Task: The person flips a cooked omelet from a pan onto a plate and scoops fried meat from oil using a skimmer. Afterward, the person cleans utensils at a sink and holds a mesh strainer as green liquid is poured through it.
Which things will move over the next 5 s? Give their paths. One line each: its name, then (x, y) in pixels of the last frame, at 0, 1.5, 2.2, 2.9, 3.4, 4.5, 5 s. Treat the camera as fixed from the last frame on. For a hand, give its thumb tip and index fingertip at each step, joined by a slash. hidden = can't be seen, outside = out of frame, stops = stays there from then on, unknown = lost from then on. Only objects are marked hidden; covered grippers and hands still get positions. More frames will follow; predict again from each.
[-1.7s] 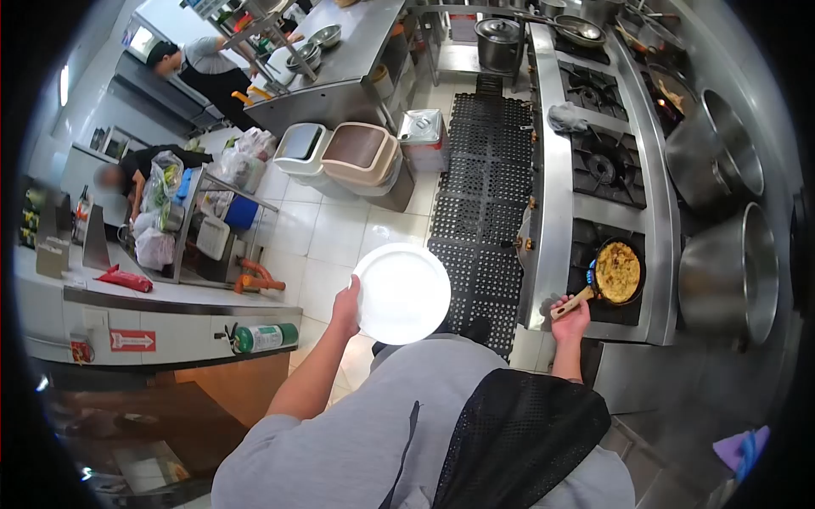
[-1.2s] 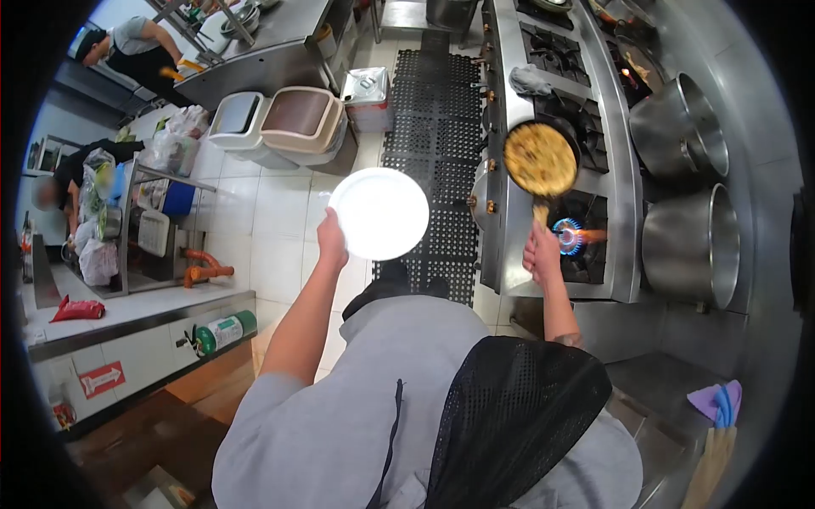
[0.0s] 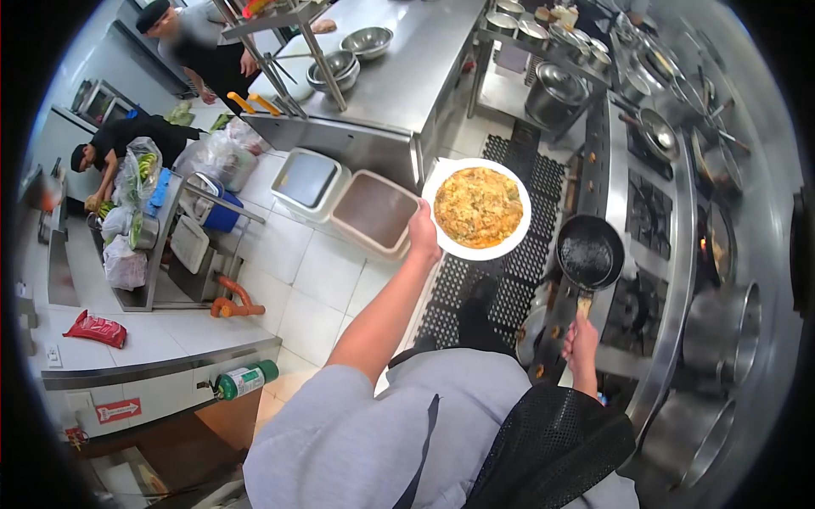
white round plate: (478, 209) (438, 15) (438, 15) hidden hidden hidden hidden
small black frying pan with wooden handle: (590, 253) (545, 160) hidden hidden hidden hidden hidden
cooked omelet: (478, 207) (437, 14) (437, 14) hidden hidden hidden hidden
left hand: (420, 198)/(440, 196) (450, 48)/(442, 41) (441, 46)/(433, 40) (517, 151)/(522, 151) (487, 179)/(482, 179) (494, 156)/(491, 159) (495, 135)/(493, 139)
right hand: (582, 310)/(575, 327) (538, 182)/(541, 185) (538, 189)/(542, 193) (567, 318)/(553, 325) (557, 329)/(548, 326) (555, 330)/(548, 335) (607, 241)/(612, 243)

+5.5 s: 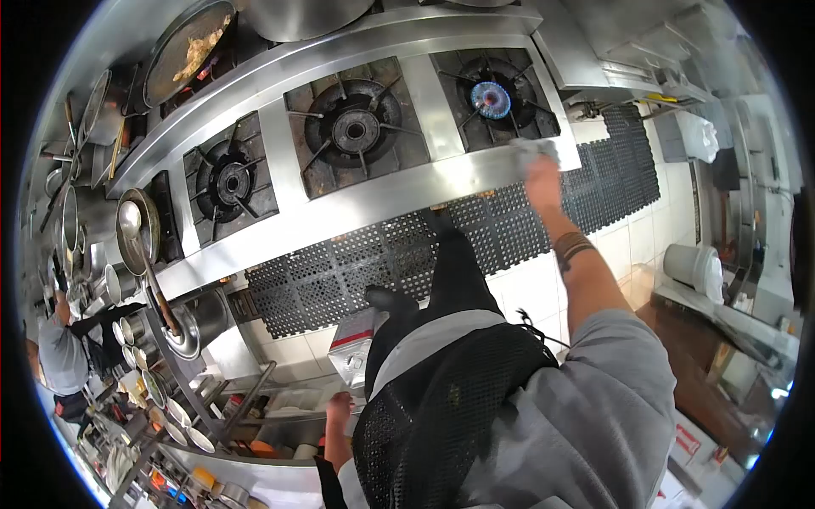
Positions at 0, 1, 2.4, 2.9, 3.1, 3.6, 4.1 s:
grey wiping cloth: (535, 153) (442, 125) (418, 70) (526, 47) (550, 107) (439, 170) hidden
left hand: (346, 392)/(348, 391) (406, 311)/(404, 313) (457, 272)/(457, 280) (462, 282)/(463, 287) (440, 284)/(440, 287) (361, 367)/(365, 367) (357, 392)/(360, 390)
right hand: (533, 177)/(531, 166) (456, 146)/(444, 136) (421, 57)/(416, 58) (542, 62)/(540, 59) (564, 127)/(563, 122) (465, 152)/(454, 137) (120, 231)/(129, 231)

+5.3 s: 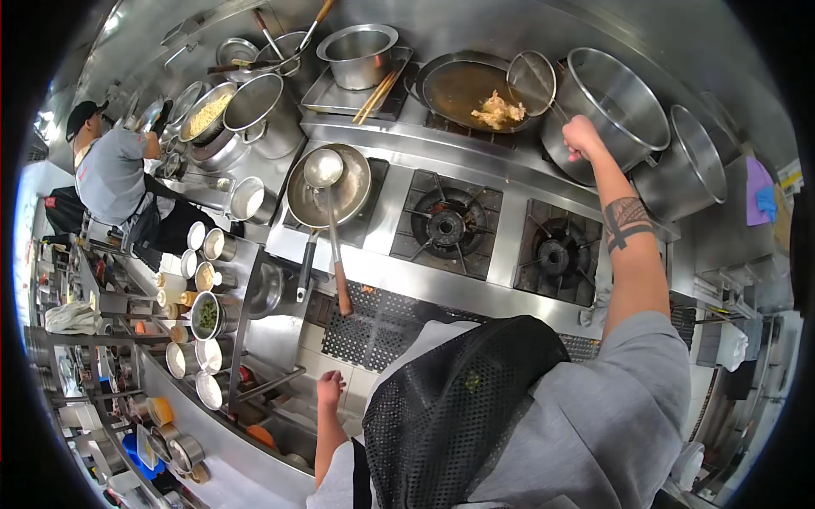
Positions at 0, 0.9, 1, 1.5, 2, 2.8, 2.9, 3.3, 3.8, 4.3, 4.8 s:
flat wire mesh skimmer: (531, 83) (470, 90) (481, 89) (478, 73) (456, 58) (329, 47) (329, 47) (331, 44) (341, 39) (335, 47) (291, 68)
fried meat pieces: (498, 111) (459, 86) (463, 86) (476, 72) (456, 60) (326, 47) (326, 47) (326, 45) (336, 37) (332, 49) (277, 85)
left hand: (340, 373)/(340, 373) (347, 399)/(345, 401) (347, 393)/(345, 394) (361, 418)/(359, 413) (373, 412)/(373, 412) (407, 431)/(409, 431) (425, 438)/(424, 439) (401, 435)/(404, 435) (402, 430)/(406, 431) (404, 423)/(409, 427) (425, 424)/(429, 426)
right hand: (567, 132)/(565, 137) (503, 131)/(507, 135) (491, 136)/(496, 141) (480, 122)/(484, 128) (452, 104)/(452, 109) (363, 118)/(349, 142) (368, 113)/(353, 135) (361, 48)/(355, 51) (357, 59)/(353, 64) (363, 57)/(359, 58) (382, 72)/(381, 80)

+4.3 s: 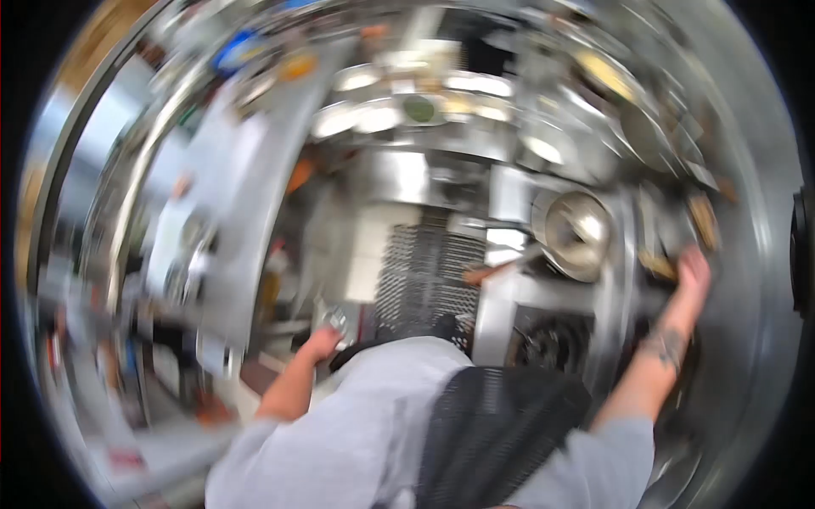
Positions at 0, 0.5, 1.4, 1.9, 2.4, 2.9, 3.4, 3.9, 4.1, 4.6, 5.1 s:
flat wire mesh skimmer: (703, 221) (703, 203) (147, 255) (145, 224) (621, 146) (625, 132) hidden hidden hidden hidden (701, 250)
fried meat pieces: (703, 221) (691, 206) (192, 211) (198, 234) stops
left hand: (343, 336)/(339, 339) (341, 352)/(339, 354) (292, 436)/(296, 439) (303, 423)/(305, 424) (308, 360)/(310, 367) (305, 368)/(306, 369) (351, 477)/(357, 481) (361, 507)/(366, 506) (358, 499)/(364, 499) (289, 494)/(295, 495) (268, 459)/(273, 463)
right hand: (695, 249)/(694, 245) (693, 292)/(686, 292) (207, 256)/(208, 251) (225, 237)/(225, 233) (574, 235)/(573, 235) (630, 160)/(616, 158) (252, 319)/(255, 312) (220, 423)/(225, 416) (226, 421)/(231, 416) (226, 412)/(232, 407) (336, 417)/(344, 421)

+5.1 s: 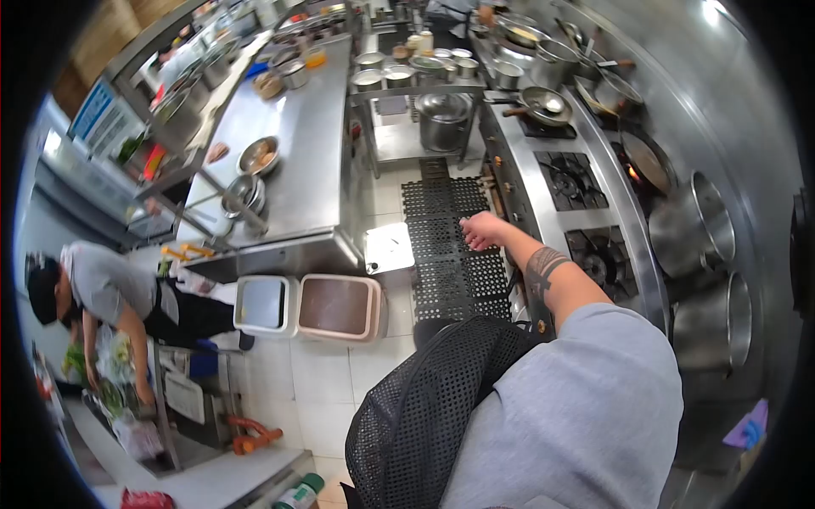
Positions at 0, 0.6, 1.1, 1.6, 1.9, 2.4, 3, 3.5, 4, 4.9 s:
flat wire mesh skimmer: (618, 87) (618, 87) (625, 89) (612, 68) (596, 88) (629, 224) outside hidden hidden outside
white plastic container with yellow lid: hidden (337, 205) (337, 205) (337, 205) (340, 205) (450, 249) (550, 497) outside outside (683, 508)
left hand: (360, 410)/(367, 414) (407, 269)/(411, 278) (437, 209)/(429, 218) (363, 201)/(365, 207) (330, 207)/(333, 215) (439, 251)/(434, 245) (555, 486)/(563, 478) outside outside outside
right hand: (460, 221)/(465, 234) (570, 73)/(559, 77) (598, 59)/(591, 55) (604, 73)/(605, 77) (602, 101)/(597, 103) (646, 307)/(638, 318) outside unknown

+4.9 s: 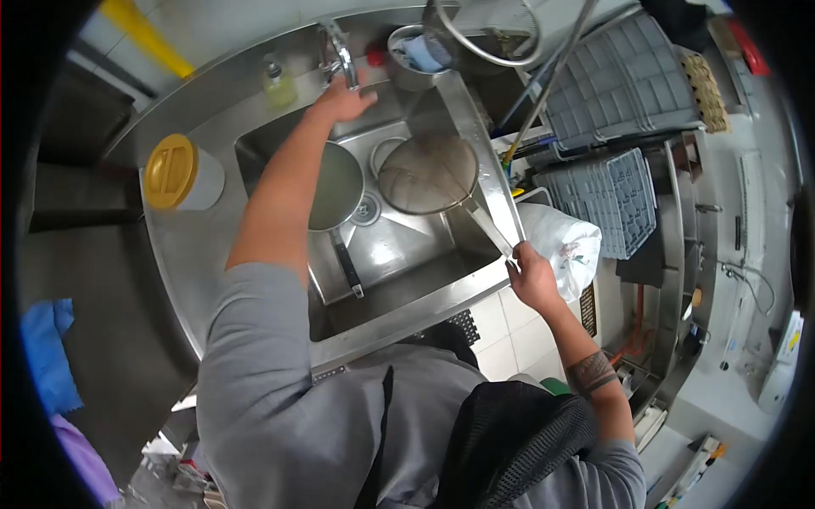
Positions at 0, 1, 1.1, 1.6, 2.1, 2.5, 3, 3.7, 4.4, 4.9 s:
flat wire mesh skimmer: (428, 174) (320, 183) (319, 179) (322, 174) (315, 181) (308, 183) (321, 152) (321, 142) (353, 153) (341, 174)
light blue sponge: (424, 52) (424, 52) (424, 52) (424, 52) (424, 52) (424, 52) (424, 52) (407, 48) (368, 146) (352, 176)
left hand: (372, 93)/(360, 71) (380, 269)/(378, 271) (374, 276)/(372, 279) (393, 261)/(393, 263) (357, 159)/(364, 153) (338, 122)/(339, 114) (377, 180)/(384, 184) (363, 116)/(372, 118) (400, 221)/(406, 238) (405, 239)/(407, 253)
right hand: (512, 265)/(517, 255) (390, 202)/(394, 204) (391, 206)/(393, 207) (392, 204)/(396, 210) (351, 124)/(349, 133) (334, 135)/(337, 139) (346, 80)/(353, 76) (399, 49)/(397, 42) (381, 140)/(367, 126) (360, 171)/(354, 153)

